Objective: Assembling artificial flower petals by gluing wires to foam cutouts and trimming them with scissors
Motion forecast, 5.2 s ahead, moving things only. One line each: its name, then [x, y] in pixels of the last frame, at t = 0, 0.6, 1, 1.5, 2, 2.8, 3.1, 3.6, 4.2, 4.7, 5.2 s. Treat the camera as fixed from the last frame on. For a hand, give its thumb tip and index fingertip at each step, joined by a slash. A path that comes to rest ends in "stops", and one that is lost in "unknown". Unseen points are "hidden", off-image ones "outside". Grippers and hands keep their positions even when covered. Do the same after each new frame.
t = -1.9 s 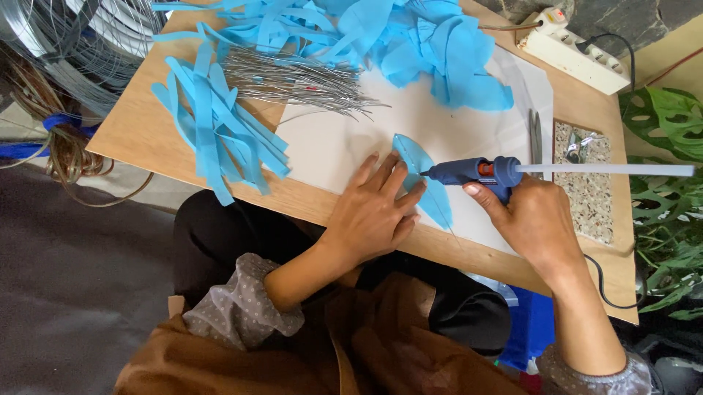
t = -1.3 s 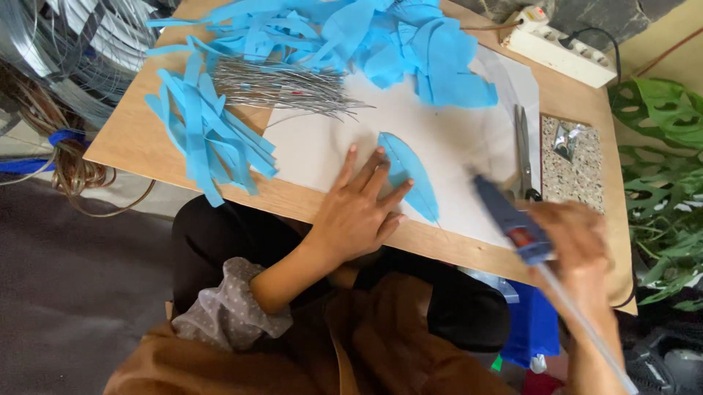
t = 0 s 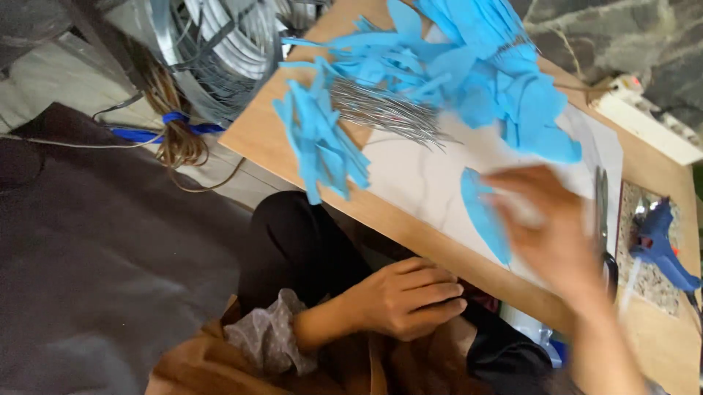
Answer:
narrow blue foam strip: hidden [317, 109] [320, 103] [343, 124] [437, 244] [512, 267] [516, 194] [483, 186] [477, 187] [476, 187] [482, 192]
left hand: [445, 314]/[461, 302] [354, 296]/[373, 288] [356, 298]/[374, 290] [338, 296]/[364, 282] [422, 235]/[426, 233] [487, 246]/[493, 250] [455, 200]/[466, 188] [455, 192]/[466, 186] [454, 191]/[465, 185] [453, 191]/[464, 185] [442, 194]/[482, 158]
right hand: [494, 199]/[487, 184] [306, 106]/[311, 94] [311, 105]/[314, 90] [333, 89]/[337, 67] [448, 261]/[451, 230] [516, 270]/[511, 266] [516, 193]/[512, 190] [491, 182]/[483, 175] [492, 182]/[476, 176] stops

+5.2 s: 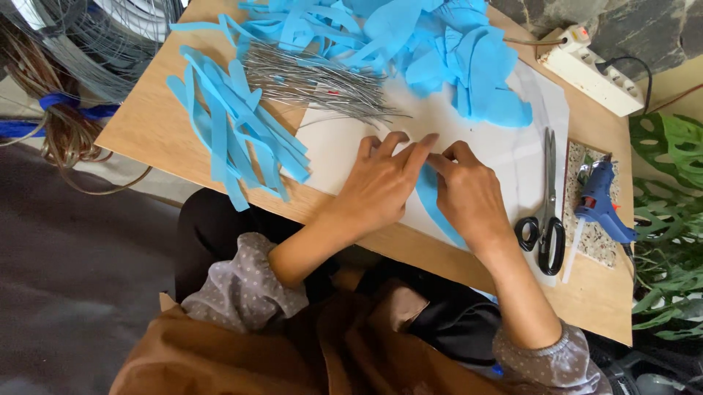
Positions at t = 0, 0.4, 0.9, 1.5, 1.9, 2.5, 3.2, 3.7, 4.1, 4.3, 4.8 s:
blue hot glue gun: [599, 200] [599, 200] [599, 200] [599, 200] [599, 200] [599, 200] [599, 200] [599, 200] [599, 200] [601, 196] [650, 213]
blue foam petal with wire: [431, 195] [431, 195] [431, 195] [431, 195] [431, 195] [431, 195] [431, 195] [431, 195] [449, 207] stops
narrow blue foam strip: [432, 178] [436, 181] [445, 192] [438, 192] [434, 193] [441, 201] [443, 203] [445, 206] [458, 225] [456, 220] [459, 174]
left hand: [389, 183]/[430, 140] [396, 177]/[433, 140] [411, 183]/[431, 165] [412, 185]/[428, 169] [402, 156]/[436, 115] [418, 203]/[431, 194] [424, 216]/[437, 200] [424, 213]/[437, 205] [444, 210]/[441, 210] [446, 201]/[437, 206] [454, 192]/[437, 198]
right hand: [447, 169]/[424, 161] [446, 173]/[432, 161] [458, 197]/[446, 189] [459, 205]/[439, 196] [466, 217]/[436, 192] [465, 219]/[441, 211] [464, 223]/[440, 213] [464, 229]/[449, 218] [551, 222]/[557, 199] [612, 237]/[623, 198] [638, 227]/[673, 224]

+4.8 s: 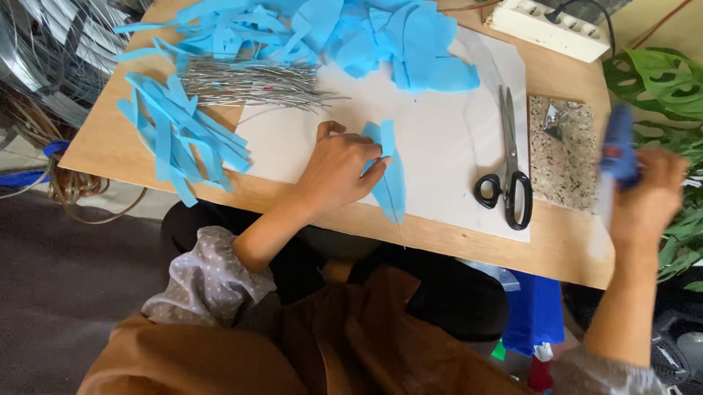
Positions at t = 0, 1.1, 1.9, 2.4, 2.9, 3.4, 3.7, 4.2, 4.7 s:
blue hot glue gun: [618, 154] [460, 170] [457, 166] [463, 175] [459, 177] [470, 182] [465, 186] [473, 189] [468, 195]
narrow blue foam strip: [388, 143] [378, 126] [377, 131] [378, 136] stops
left hand: [384, 161]/[374, 170] [384, 143]/[376, 153] [384, 149]/[369, 162] [385, 153]/[367, 166] stops
right hand: [602, 169]/[634, 158] [455, 186]/[460, 178] [452, 185]/[464, 173] [459, 194]/[475, 187] [458, 196]/[472, 181] [466, 202]/[482, 188] [462, 204]/[476, 187] [470, 208]/[482, 190] [466, 216]/[481, 197]

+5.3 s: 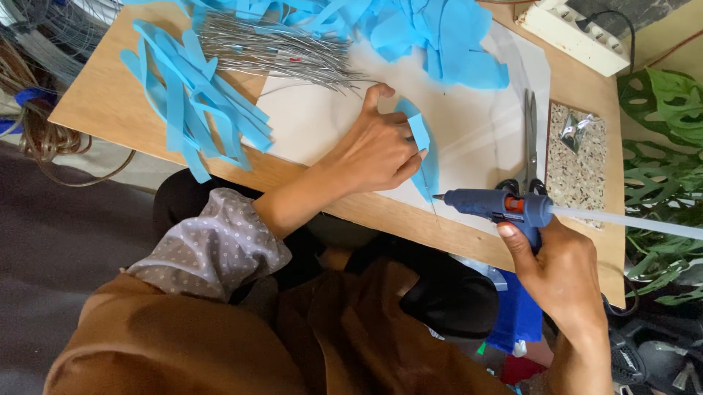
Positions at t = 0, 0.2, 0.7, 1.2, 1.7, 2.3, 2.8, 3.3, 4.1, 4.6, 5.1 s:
blue hot glue gun: [504, 207] [502, 209] [502, 208] [501, 209] [505, 214] [499, 209] [501, 219] [555, 209] [587, 157] stops
narrow blue foam strip: [420, 133] [419, 133] [420, 133] [419, 132] [419, 132] [419, 132] [420, 133] [419, 132] [420, 135] [436, 150] [428, 175]
left hand: [424, 149]/[399, 157] [425, 152]/[399, 157] [425, 151]/[398, 158] [425, 151]/[398, 158] [425, 151]/[398, 159] [424, 150]/[396, 159] [424, 151]/[397, 158] [425, 152]/[397, 160] [431, 150]/[404, 154] [421, 160]/[409, 156] [396, 152]/[402, 154]
right hand: [506, 229]/[520, 208] [505, 231]/[520, 216] [504, 231]/[519, 213] [503, 232]/[517, 213] [506, 236]/[520, 223] [501, 232]/[527, 238] [502, 241]/[521, 240] [555, 241]/[545, 236] [611, 176]/[626, 146] [425, 158]/[429, 145] [445, 190]/[433, 193]

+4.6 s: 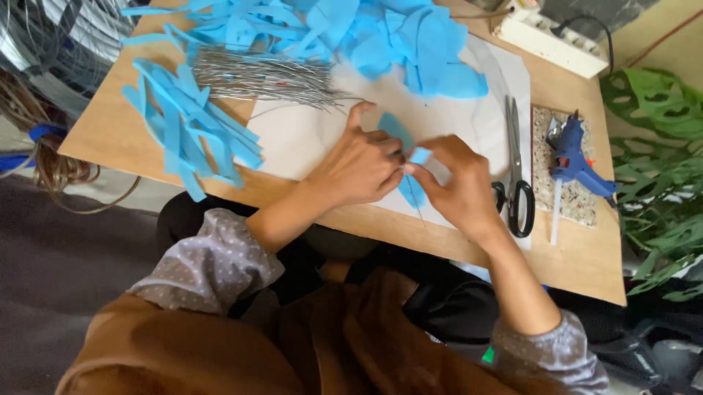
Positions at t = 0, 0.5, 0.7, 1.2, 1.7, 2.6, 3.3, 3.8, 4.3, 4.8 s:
blue foam petal with wire: [403, 160] [403, 160] [403, 160] [403, 160] [403, 160] [403, 160] [403, 160] [403, 160] [430, 163] [430, 165]
narrow blue foam strip: [417, 157] [416, 182] [415, 181] [414, 177] [417, 174] [418, 169] [425, 177] [423, 169] stops
black-handled scissors: [515, 172] [515, 172] [515, 172] [515, 172] [515, 172] [515, 172] [515, 172] [517, 171] [535, 186] [494, 255]
left hand: [404, 168]/[394, 165] [382, 162]/[388, 164] [381, 161]/[389, 165] [387, 174]/[402, 163] [404, 196]/[418, 182] [405, 216]/[424, 196] [416, 215]/[427, 201] [429, 202]/[426, 201] [420, 191]/[424, 197] [422, 192]/[423, 197]
right hand: [406, 165]/[408, 153] [430, 195]/[418, 198] [442, 198]/[420, 201] [429, 197]/[415, 208] [435, 204]/[425, 202] [445, 218]/[428, 216] [439, 206]/[444, 206] [498, 200]/[518, 199] [533, 239]/[549, 211] [524, 318]/[515, 260]

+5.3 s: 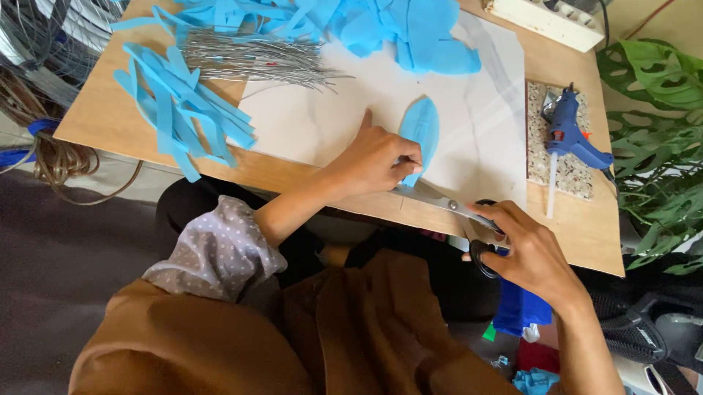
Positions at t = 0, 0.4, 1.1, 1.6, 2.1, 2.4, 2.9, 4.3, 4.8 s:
blue foam petal with wire: [420, 138] [423, 138] [424, 139] [424, 139] [418, 144] [418, 144] [418, 144] [389, 212] [367, 187]
black-handled scissors: [456, 207] [453, 206] [448, 203] [450, 217] [525, 186] [511, 144] [501, 134] [508, 146] [508, 146]
left hand: [411, 164]/[414, 171] [412, 164]/[413, 173] [410, 163]/[411, 174] [412, 161]/[410, 169] [404, 150]/[407, 155] [391, 301]/[386, 307] [374, 246]/[371, 244] [379, 227]/[379, 209] [355, 194]/[357, 180]
right hand: [489, 254]/[469, 207] [487, 252]/[463, 209] [481, 250]/[459, 207] [473, 272]/[462, 219] [519, 228]/[536, 196] [501, 176]/[508, 171] [491, 170]/[503, 157] [463, 233]/[462, 232] [498, 222]/[489, 198]

